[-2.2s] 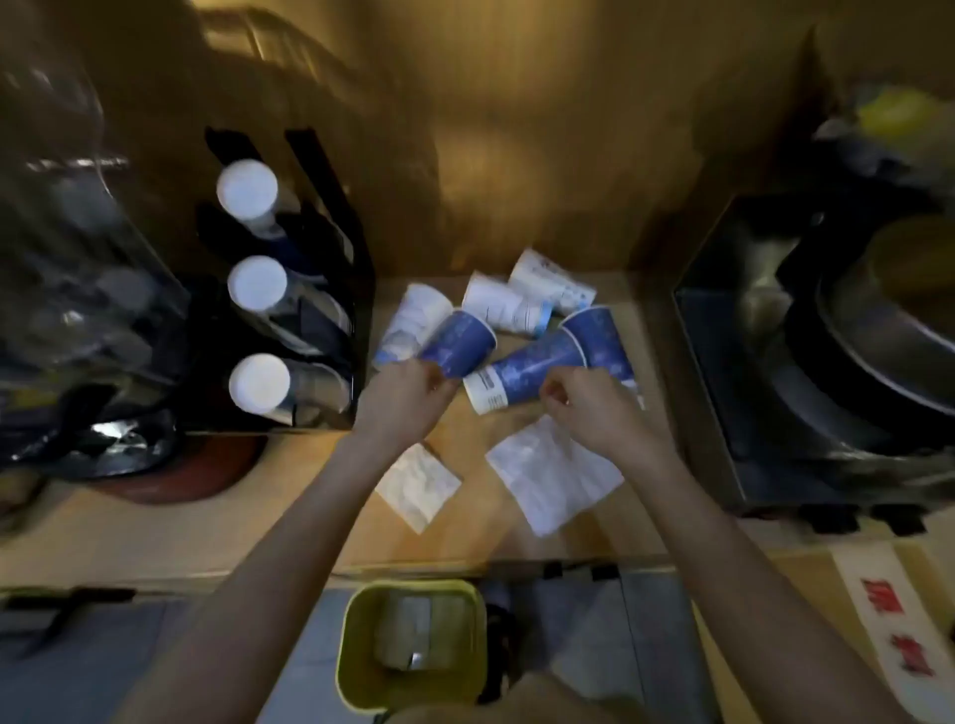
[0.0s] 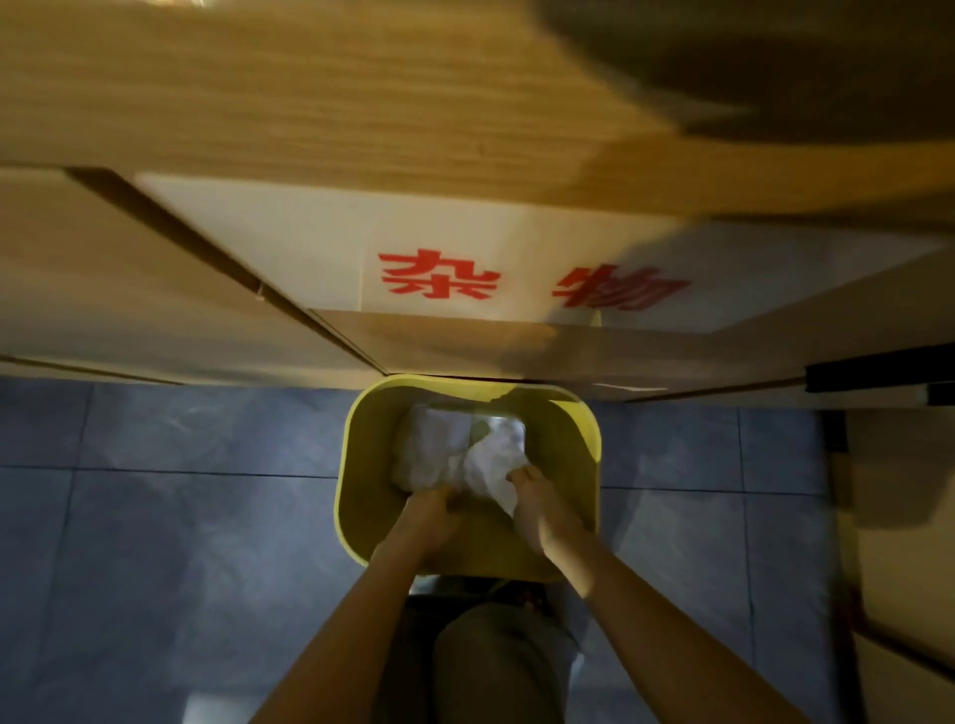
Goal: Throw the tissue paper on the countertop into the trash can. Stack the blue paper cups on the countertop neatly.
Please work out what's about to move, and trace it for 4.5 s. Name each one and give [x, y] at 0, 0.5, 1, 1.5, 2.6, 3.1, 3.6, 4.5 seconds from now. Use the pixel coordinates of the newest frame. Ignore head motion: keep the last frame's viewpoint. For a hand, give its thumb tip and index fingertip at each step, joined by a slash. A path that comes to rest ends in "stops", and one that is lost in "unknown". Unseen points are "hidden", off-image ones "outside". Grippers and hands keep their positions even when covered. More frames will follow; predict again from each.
small white tissue: [433, 448] [440, 454] [448, 462] stops
left hand: [460, 506]/[457, 491] [492, 465]/[475, 516] unknown
right hand: [520, 499]/[511, 476] [551, 441]/[559, 463] unknown

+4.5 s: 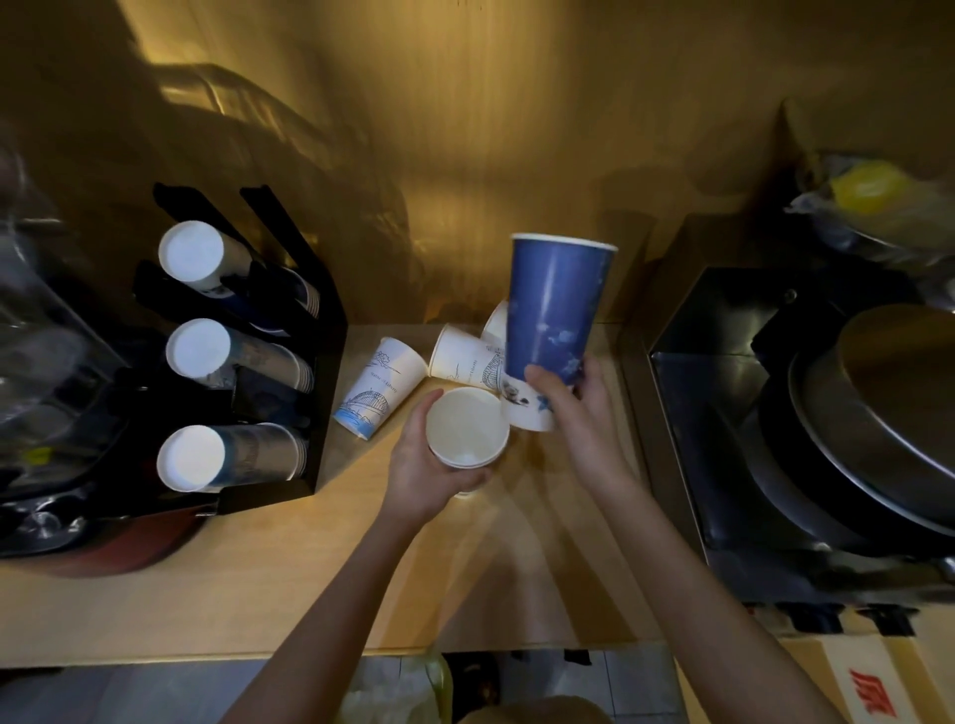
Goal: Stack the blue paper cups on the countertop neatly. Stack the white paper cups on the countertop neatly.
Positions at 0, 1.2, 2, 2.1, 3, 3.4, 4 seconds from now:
blue paper cup: [467, 428] [644, 437] [635, 426] stops
blue paper cup: [467, 460] [638, 448] [616, 439] stops
blue paper cup: [552, 328] [653, 420] stops
white paper cup: [379, 387] [379, 387] [379, 387] [379, 387] [394, 394] [383, 378] [463, 342]
white paper cup: [466, 358] [466, 358] [466, 358] [466, 358] [481, 381] [466, 353] [487, 392]
left hand: [495, 475]/[442, 392] [662, 472]/[638, 383] [518, 384]/[506, 331] [480, 367]/[467, 318] [397, 416]/[369, 374] [401, 387]/[343, 349] [482, 382]/[437, 313]
right hand: [520, 376]/[549, 348] [635, 439]/[675, 392] [565, 365]/[579, 321] [525, 357]/[536, 313] [448, 404]/[460, 348] [447, 377]/[489, 326] [453, 415]/[501, 362]

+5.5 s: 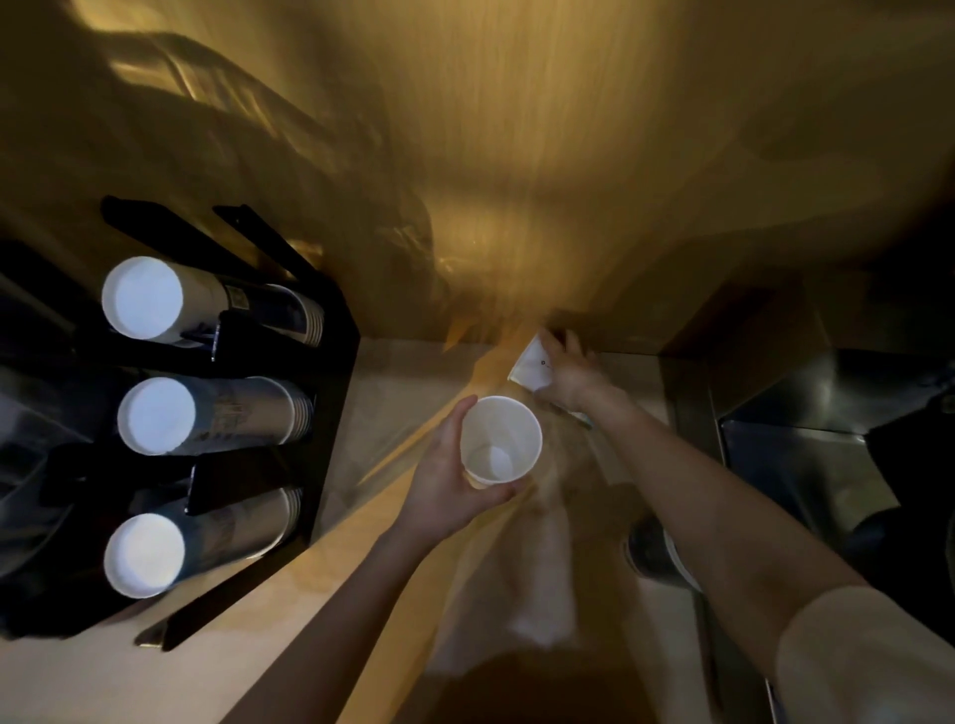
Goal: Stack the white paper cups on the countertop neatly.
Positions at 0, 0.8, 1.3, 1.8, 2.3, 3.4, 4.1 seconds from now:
white paper cup: [500, 439] [495, 447] [494, 451] [462, 410] [227, 426] [62, 569] [147, 556]
white paper cup: [494, 464] [493, 468] [491, 469] [447, 416] [210, 405] [43, 563] [132, 556]
white paper cup: [540, 370] [500, 370] [495, 434] [477, 401] [267, 457] [95, 570] [165, 560]
left hand: [524, 485]/[473, 392] [531, 493]/[470, 403] [519, 488]/[471, 413] [482, 478]/[446, 362] [218, 606]/[206, 498] [29, 647]/outside [146, 601]/[107, 506]
right hand: [535, 390]/[543, 323] [488, 400]/[551, 294] [492, 483]/[527, 410] [522, 360]/[490, 416] [269, 448]/[272, 433] [83, 619]/[142, 504] [136, 596]/[147, 525]

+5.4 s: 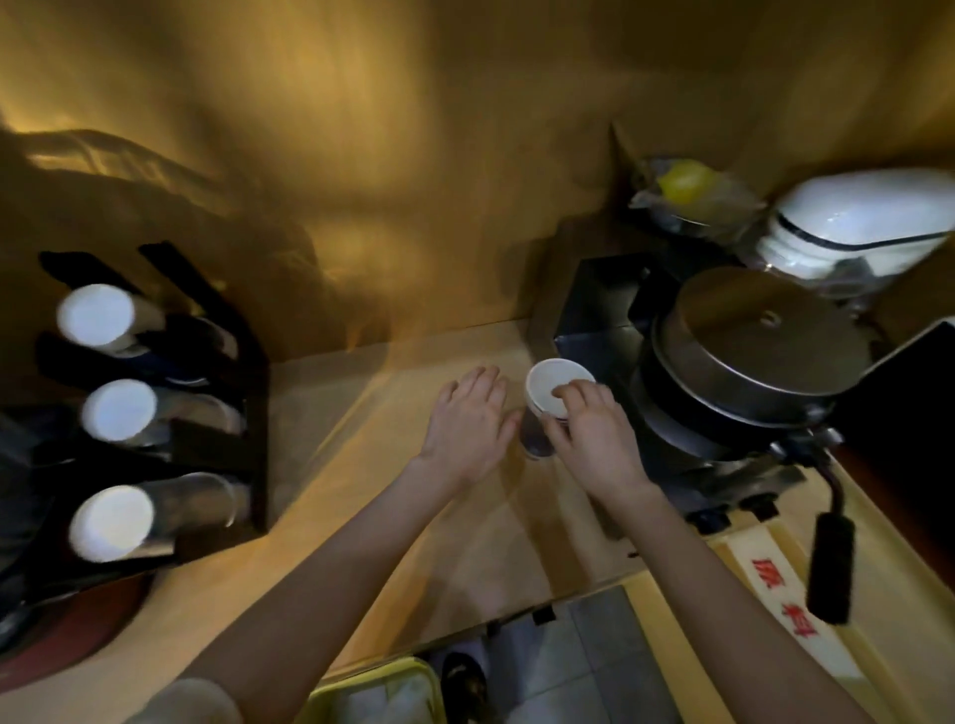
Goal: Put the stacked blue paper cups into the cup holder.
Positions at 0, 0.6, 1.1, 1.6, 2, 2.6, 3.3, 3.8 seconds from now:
blue paper cup: [551, 406] [541, 397] [354, 331] [217, 297] [76, 256] [49, 252] [128, 313] [140, 323]
blue paper cup: [542, 422] [537, 414] [344, 317] [218, 285] [72, 238] [38, 234] [121, 296] [129, 304]
blue paper cup: [557, 390] [544, 382] [371, 369] [208, 339] [79, 300] [58, 278] [129, 335] [143, 343]
left hand: [517, 410]/[504, 374] [508, 385]/[524, 426] [355, 363]/[378, 375] [236, 392]/[152, 318] [25, 308]/outside outside [108, 277]/[50, 240] [122, 292]/[59, 256]
right hand: [548, 414]/[559, 392] [567, 402]/[567, 392] [418, 371]/[405, 361] [184, 398]/[237, 314] [82, 347]/[114, 257] [68, 316]/[99, 240] [108, 290]/[105, 235] [124, 302]/[116, 249]

